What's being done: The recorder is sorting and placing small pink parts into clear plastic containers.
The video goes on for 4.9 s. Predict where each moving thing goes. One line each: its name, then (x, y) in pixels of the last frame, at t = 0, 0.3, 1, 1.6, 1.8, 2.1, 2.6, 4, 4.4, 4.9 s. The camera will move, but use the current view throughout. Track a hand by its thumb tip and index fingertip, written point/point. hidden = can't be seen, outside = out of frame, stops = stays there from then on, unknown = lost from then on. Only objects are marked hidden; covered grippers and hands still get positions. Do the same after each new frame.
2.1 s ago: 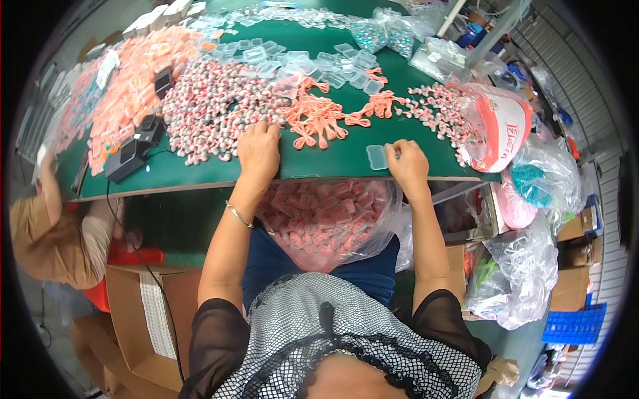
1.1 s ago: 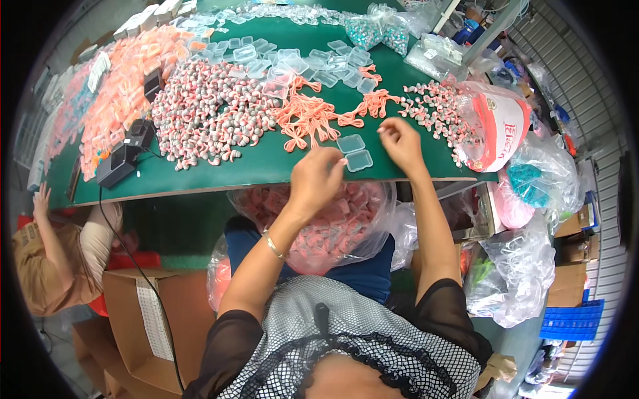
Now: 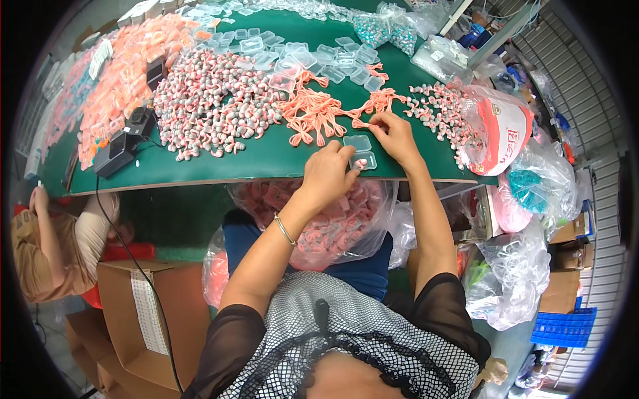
bundled pink cord: (361, 124) (361, 149) (361, 154) (362, 157) (362, 158) (363, 159) (363, 158) (360, 157) (363, 160) hidden
right hand: (371, 128)/(373, 123) (372, 151)/(372, 144) (373, 147)/(373, 140) (371, 147)/(374, 140) (376, 155)/(376, 149) (375, 161)/(376, 156) (373, 165)/(375, 159) (372, 166)/(373, 160) (373, 168)/(374, 162) (364, 170)/(363, 157)

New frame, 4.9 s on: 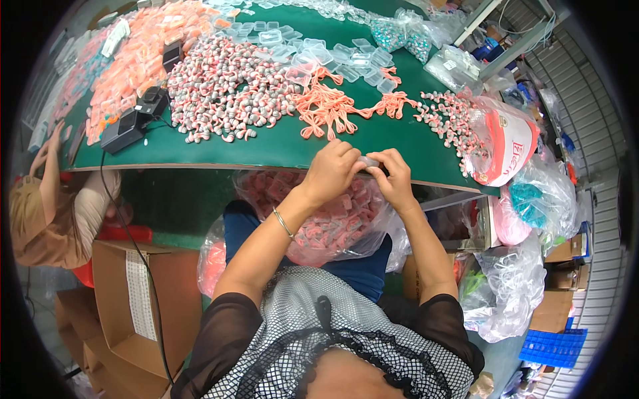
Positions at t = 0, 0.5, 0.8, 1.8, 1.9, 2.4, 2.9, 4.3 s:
clear plastic hinged case: (368, 162) (360, 187) (335, 213) hidden hidden hidden hidden hidden
clear plastic hinged case: hidden hidden (373, 85) (375, 123) (378, 127) (387, 133) (374, 167) (372, 163)
clear plastic hinged case: hidden hidden hidden (360, 118) (362, 121) (368, 128) stops
left hand: (361, 166)/(358, 156) (353, 194)/(351, 181) (335, 214)/(337, 207) (339, 139)/(338, 126) (321, 136)/(319, 124) (307, 136)/(308, 125) (266, 127)/(265, 117) (287, 142)/(291, 136)
right hand: (371, 170)/(371, 156) (382, 96)/(389, 79) (370, 95)/(384, 75) (367, 136)/(377, 101) (370, 139)/(382, 102) (391, 133)/(398, 119) (385, 170)/(372, 161) (413, 142)/(415, 141)

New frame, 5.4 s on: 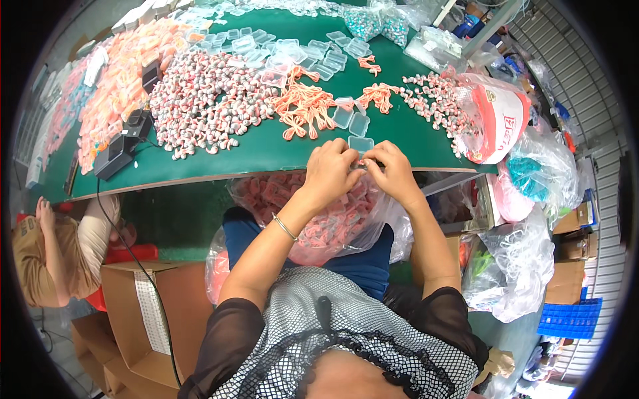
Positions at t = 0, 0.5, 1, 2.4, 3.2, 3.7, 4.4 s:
clear plastic hinged case: (360, 153) (366, 156) (364, 156) (366, 154) (368, 159) (364, 159) (368, 164)
bundled pink cord: (383, 106) (388, 109) (369, 148) (364, 161) (363, 158) (362, 160) hidden
left hand: (361, 174)/(354, 160) (360, 175)/(358, 150) (358, 173)/(356, 149) (359, 174)/(359, 152) (359, 172)/(356, 138) (353, 168)/(350, 159) (354, 171)/(362, 152)
right hand: (369, 159)/(369, 155) (388, 110)/(391, 109) (382, 151)/(380, 146) (377, 161)/(373, 155) (375, 157)/(378, 147) (373, 165)/(376, 155) (368, 172)/(372, 159)

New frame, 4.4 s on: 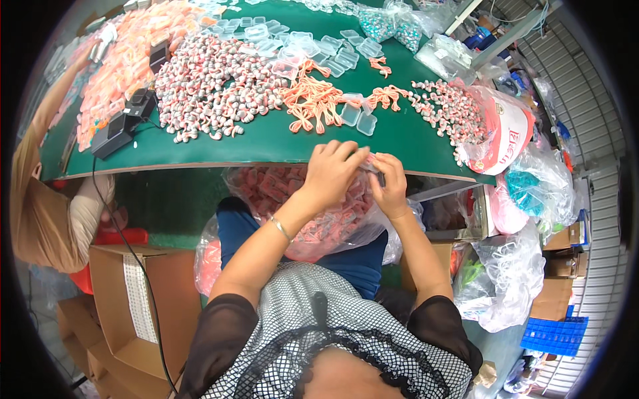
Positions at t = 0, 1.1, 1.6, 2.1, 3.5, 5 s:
clear plastic hinged case: (358, 120) (368, 135) (358, 138) stops
bundled pink cord: hidden hidden (371, 100) (371, 100) (371, 100) (357, 141)
left hand: (356, 169)/(365, 151) (332, 196)/(338, 188) (236, 129)/(238, 125) (246, 140)/(253, 134) (357, 149)/(352, 142) (354, 164)/(351, 140)
right hand: (370, 172)/(374, 159) (382, 145)/(377, 144) (390, 136)/(383, 132) (409, 106)/(408, 107) (373, 148)/(369, 144) (367, 149)/(365, 143)

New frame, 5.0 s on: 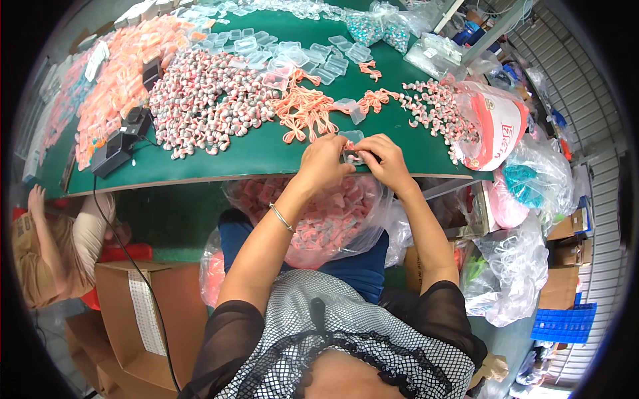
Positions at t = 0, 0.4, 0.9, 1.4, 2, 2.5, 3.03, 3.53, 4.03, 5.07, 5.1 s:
clear plastic hinged case: (351, 146) (356, 147) (357, 147) (358, 153) (358, 154) (356, 157) (351, 171) (334, 201) hidden hidden hidden
clear plastic hinged case: (350, 110) (350, 110) (350, 110) (350, 110) (350, 110) (350, 110) (350, 110) (356, 107) (355, 148) (356, 143) (356, 143)
left hand: (350, 169)/(346, 145) (352, 167)/(345, 144) (352, 169)/(348, 145) (352, 168)/(345, 135) (349, 160)/(344, 156) (346, 174)/(343, 150) (343, 178)/(339, 168) (330, 206)/(325, 201) (309, 159)/(311, 152) (277, 140)/(278, 134) (277, 139)/(278, 134)
right hand: (362, 153)/(359, 147) (367, 152)/(364, 143) (375, 144)/(370, 133) (369, 147)/(371, 138) (370, 159)/(370, 152) (365, 170)/(367, 159) (352, 175)/(351, 163) (367, 109)/(363, 98) (359, 134)/(348, 132) (417, 105)/(416, 102) (417, 107)/(416, 103)

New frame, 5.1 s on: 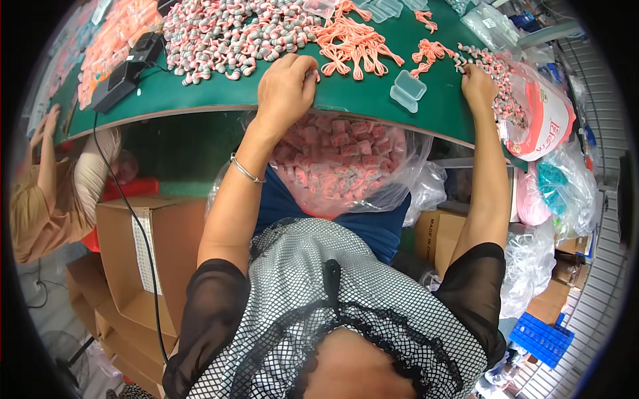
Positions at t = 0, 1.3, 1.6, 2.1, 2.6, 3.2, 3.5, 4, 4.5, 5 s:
bundled pink cord: (421, 68) (421, 68) (421, 68) (421, 68) (434, 80) (410, 89) (407, 87) (401, 90) (404, 100) (403, 96)
pink and gray earplugs: (316, 78) (397, 100) (395, 102) (399, 109) stops
small pink nose clip: hidden (424, 101) (402, 105) (407, 111) (407, 108) (409, 106) (407, 105) hidden hidden hidden
left hand: (312, 74)/(314, 67) (397, 100)/(393, 91) (395, 103)/(391, 96) (393, 113)/(391, 100) (394, 112)/(398, 80) (394, 109)/(393, 92) (393, 110)/(394, 92) (395, 109)/(394, 88) (393, 108)/(398, 83) (394, 106)/(395, 76)
right hand: (467, 73)/(466, 69) (428, 99)/(425, 92) (404, 107)/(404, 102) (435, 81)/(432, 70) (435, 89)/(438, 86) (417, 100)/(421, 95) (415, 98)/(418, 92) (410, 99)/(412, 95) (413, 111)/(412, 101) (418, 101)/(419, 91)

